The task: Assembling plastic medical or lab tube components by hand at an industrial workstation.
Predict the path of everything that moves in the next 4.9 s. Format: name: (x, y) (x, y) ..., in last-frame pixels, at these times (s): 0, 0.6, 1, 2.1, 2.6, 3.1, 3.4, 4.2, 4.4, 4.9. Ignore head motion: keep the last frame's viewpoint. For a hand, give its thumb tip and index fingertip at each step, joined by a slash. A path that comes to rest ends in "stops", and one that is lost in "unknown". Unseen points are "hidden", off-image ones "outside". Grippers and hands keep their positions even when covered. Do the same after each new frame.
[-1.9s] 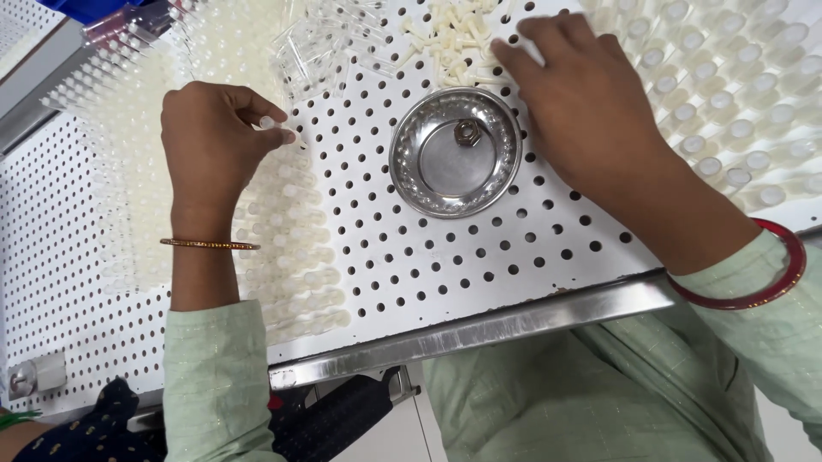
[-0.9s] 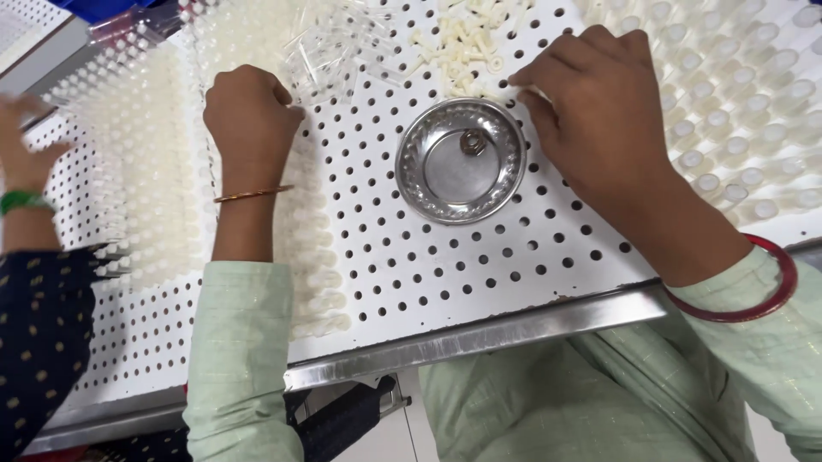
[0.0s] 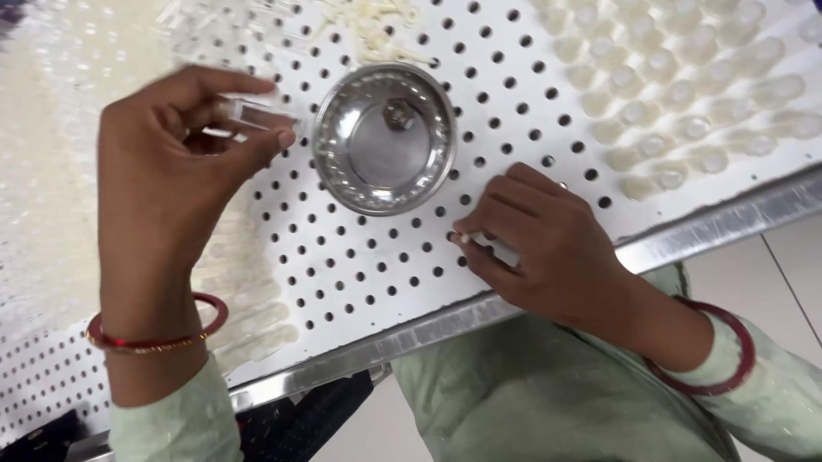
clear plastic tube: (254, 117) (361, 119) (390, 164) (157, 96) hidden hidden hidden hidden hidden hidden
white stemmed plastic cap: (467, 239) (476, 226) (457, 175) hidden hidden hidden hidden hidden hidden hidden
clear plastic tube: hidden hidden hidden hidden hidden hidden (117, 32) (359, 106) (365, 156) (289, 108)
white stemmed plastic cap: hidden hidden hidden hidden hidden (426, 35) (463, 34) (453, 171) (448, 175) (327, 97)
left hand: (288, 131)/(276, 93) (376, 122)/(372, 104) (387, 158)/(387, 138) (179, 106)/(153, 85) (175, 73)/(165, 46) (171, 88)/(174, 57) (157, 74)/(137, 30) (359, 116)/(365, 89) (376, 162)/(365, 141) (299, 119)/(274, 99)
right hand: (464, 241)/(467, 234) (460, 231)/(480, 226) (482, 181)/(485, 173) (384, 75)/(386, 59) (422, 44)/(400, 19) (442, 34)/(440, 10) (473, 19)/(455, 9) (473, 186)/(471, 164) (470, 181)/(475, 180) (471, 119)/(451, 82)

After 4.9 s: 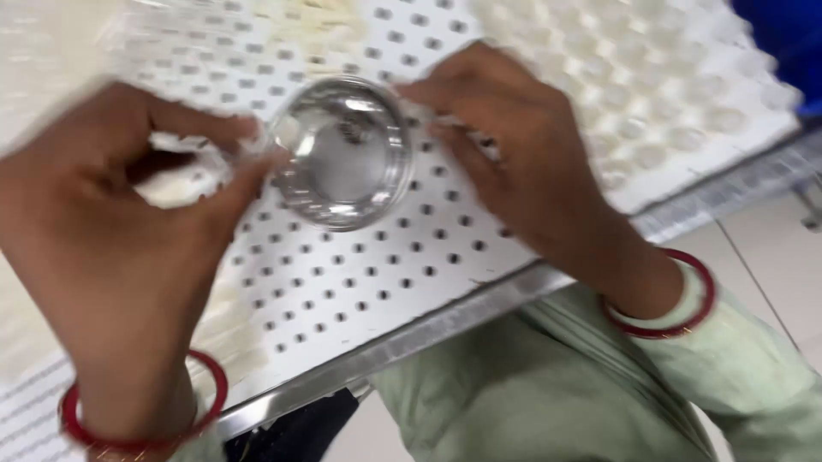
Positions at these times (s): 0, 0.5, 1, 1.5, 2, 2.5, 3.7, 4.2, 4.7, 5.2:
clear plastic tube: (250, 146) (103, 112) hidden hidden hidden hidden hidden hidden hidden hidden
clear plastic tube: hidden hidden hidden (165, 135) (107, 97) (300, 162) outside (60, 91) hidden hidden
white stemmed plastic cap: hidden hidden (427, 114) (437, 245) (447, 238) (430, 244) hidden hidden hidden hidden
left hand: (261, 156)/(234, 139) (120, 121)/(83, 104) (139, 129)/(115, 115) (155, 146)/(150, 128) (124, 114)/(101, 90) (298, 167)/(309, 142) (66, 64)/(20, 41) (72, 98)/(53, 93) (47, 62)/(45, 54) (54, 51)/(65, 27)
right hand: (432, 143)/(409, 111) (424, 133)/(399, 94) (422, 123)/(445, 111) (427, 247)/(437, 229) (438, 247)/(450, 229) (418, 257)/(436, 238) (452, 162)/(433, 115) (457, 198)/(439, 170) (467, 202)/(448, 179) (470, 197)/(451, 176)

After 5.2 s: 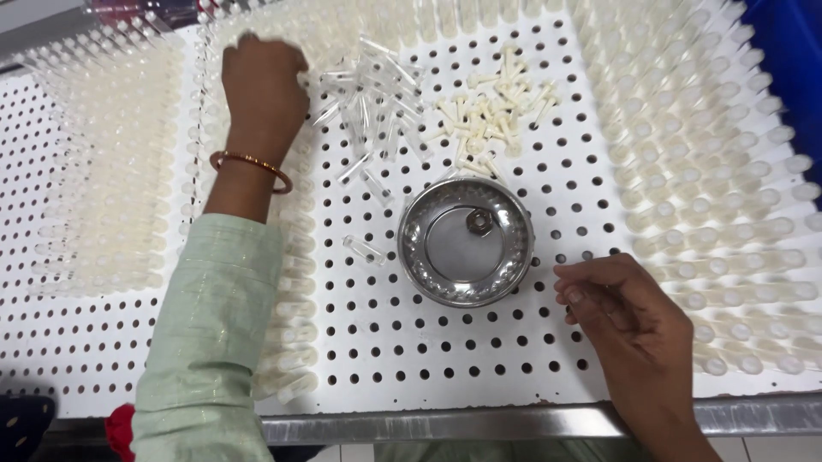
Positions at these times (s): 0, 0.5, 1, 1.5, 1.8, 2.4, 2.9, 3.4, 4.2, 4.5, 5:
clear plastic tube: hidden hidden (310, 65) (395, 181) (451, 220) (476, 253) (361, 160) hidden hidden hidden hidden
white stemmed plastic cap: hidden hidden hidden hidden (551, 278) (522, 260) (385, 156) hidden hidden hidden hidden
clear plastic tube: hidden hidden hidden hidden hidden hidden hidden hidden (409, 232) (443, 238) (444, 262)
white stemmed plastic cap: hidden hidden hidden hidden hidden hidden hidden (509, 172) (483, 318) (487, 308) (483, 267)
left hand: (286, 80)/(302, 69) (327, 109)/(320, 98) (314, 74)/(319, 52) (405, 190)/(413, 171) (442, 224)/(460, 206) (462, 246)/(466, 238) (387, 171)/(377, 151) (315, 141)/(313, 130) (411, 237)/(421, 219) (442, 248)/(447, 233) (443, 265)/(446, 250)
right hand: (576, 296)/(566, 275) (591, 218)/(589, 195) (486, 102)/(485, 65) (537, 188)/(527, 172) (541, 282)/(552, 278) (528, 267)/(527, 261) (498, 204)/(486, 164) (510, 185)/(506, 164) (485, 331)/(486, 314) (487, 318)/(494, 310) (493, 269)/(499, 269)

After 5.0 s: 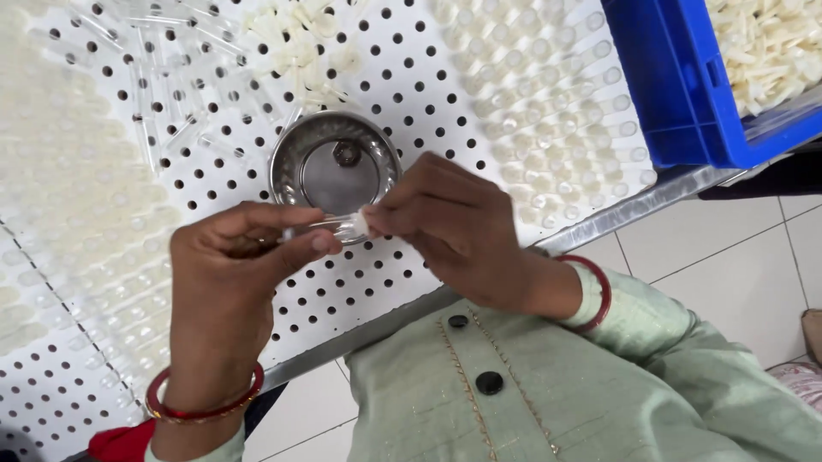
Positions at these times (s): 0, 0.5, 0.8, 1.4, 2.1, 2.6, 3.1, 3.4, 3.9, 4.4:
clear plastic tube: hidden hidden hidden (39, 44) (319, 167) (300, 221) hidden hidden hidden hidden
white stemmed plastic cap: hidden hidden (344, 64) (372, 148) (399, 231) (345, 214) hidden hidden hidden hidden
clear plastic tube: hidden hidden hidden hidden hidden hidden hidden hidden (72, 50) (304, 180)
white stemmed plastic cap: hidden hidden hidden hidden hidden hidden hidden hidden (390, 189) (395, 246)
left hand: (319, 235)/(316, 215) (11, 54)/(7, 48) (66, 77)/(57, 69) (69, 52)/(48, 37) (317, 180)/(321, 156) (312, 229)/(301, 209) (29, 16)/outside (54, 51)/(28, 36) (75, 66)/(68, 47) (318, 189)/(313, 164)
right hand: (374, 219)/(378, 220) (359, 107)/(329, 71) (346, 93)/(351, 62) (440, 238)/(435, 216) (403, 249)/(401, 220) (355, 225)/(344, 195) (359, 52)/outside (343, 53)/(327, 33) (397, 193)/(390, 180) (393, 251)/(405, 238)

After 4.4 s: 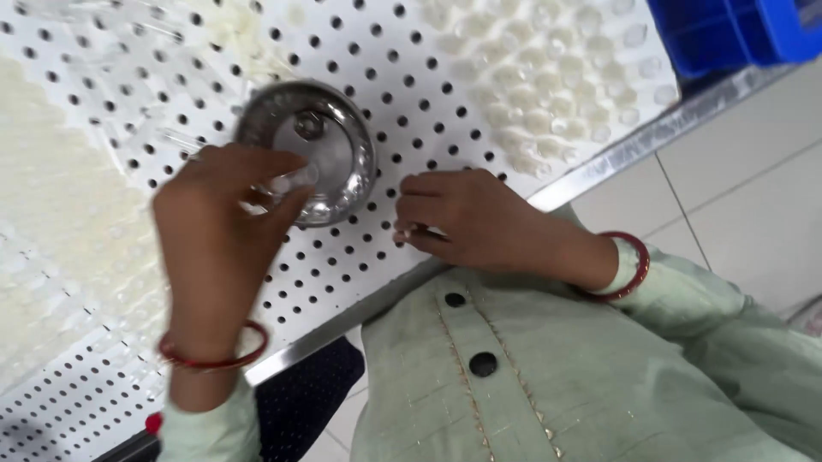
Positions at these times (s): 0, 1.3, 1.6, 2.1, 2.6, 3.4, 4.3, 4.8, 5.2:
clear plastic tube: (290, 181) outside hidden hidden hidden hidden hidden hidden hidden
clear plastic tube: hidden hidden hidden (38, 63) (321, 163) (300, 212) hidden hidden hidden
white stemmed plastic cap: hidden hidden (308, 48) (330, 18) (377, 118) (336, 198) hidden hidden hidden
left hand: (308, 188)/(297, 162) (5, 30)/outside (47, 43)/(19, 31) (59, 82)/outside (318, 181)/(322, 155) (299, 214)/(283, 197) (46, 50)/(14, 54) outside (6, 44)/outside
right hand: (402, 239)/(412, 224) (333, 63)/(312, 30) (311, 61)/(310, 42) (319, 31)/(316, 2) (391, 130)/(378, 98) (355, 200)/(341, 194) (410, 111)/(386, 83) (410, 110)/(390, 87) (415, 111)/(391, 92)

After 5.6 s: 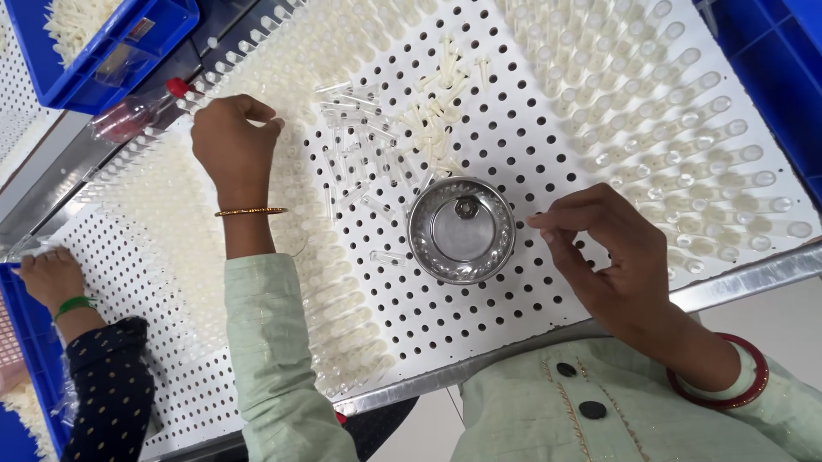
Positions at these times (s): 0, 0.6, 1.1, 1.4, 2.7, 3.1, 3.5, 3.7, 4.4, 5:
clear capped plastic tube: hidden (337, 205) (440, 273) (408, 266) (499, 358) (468, 274) outside outside outside hidden
left hand: (276, 124)/(267, 116) (341, 208)/(343, 186) (451, 286)/(436, 252) (402, 266)/(410, 250) (464, 257)/(456, 246) unknown
right hand: (552, 232)/(539, 220) (533, 256)/(522, 227) (478, 285)/(480, 268) (499, 314)/(489, 300) (475, 344)/(479, 387) (488, 267)/(478, 317) outside outside outside (627, 336)/(633, 331)

